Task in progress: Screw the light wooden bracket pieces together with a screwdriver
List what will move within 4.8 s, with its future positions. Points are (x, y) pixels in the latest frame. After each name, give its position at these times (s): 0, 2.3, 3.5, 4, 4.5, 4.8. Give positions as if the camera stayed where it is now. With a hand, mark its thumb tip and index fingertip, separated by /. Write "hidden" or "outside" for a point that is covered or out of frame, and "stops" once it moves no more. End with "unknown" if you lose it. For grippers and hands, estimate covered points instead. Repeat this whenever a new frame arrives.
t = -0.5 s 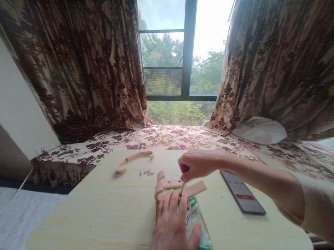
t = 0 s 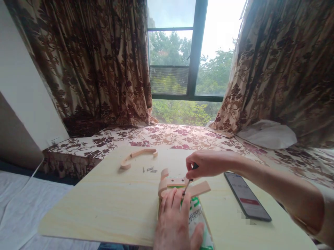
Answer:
small red and black screwdriver: (191, 178) (182, 160) stops
left hand: (199, 224)/(191, 195) (175, 169)/(175, 167) (160, 172)/(161, 169) (184, 191)/(182, 176) unknown
right hand: (190, 177)/(191, 173) (179, 156)/(183, 159) (181, 155)/(185, 157) (182, 154)/(184, 156) (181, 153)/(184, 154) (182, 156)/(182, 153)

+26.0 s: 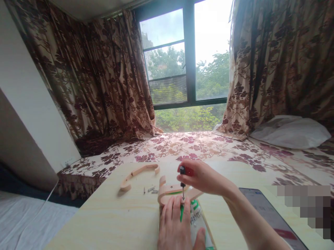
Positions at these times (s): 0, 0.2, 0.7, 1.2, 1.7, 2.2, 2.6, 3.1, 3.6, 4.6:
left hand: (197, 224)/(188, 200) (197, 224)/(188, 199) (198, 224)/(188, 199) (195, 227)/(188, 200) (195, 228)/(188, 200) (195, 228)/(189, 200) (196, 229)/(189, 200) (196, 228)/(188, 199) (196, 228)/(189, 200) (199, 241)/(189, 208)
right hand: (180, 177)/(181, 178) (180, 176)/(183, 178) (181, 176)/(184, 177) (183, 177)/(180, 177) (181, 175)/(185, 178) (179, 174)/(186, 177) (180, 176)/(185, 177) (181, 177)/(179, 176) (181, 176)/(178, 178) (183, 182)/(183, 185)

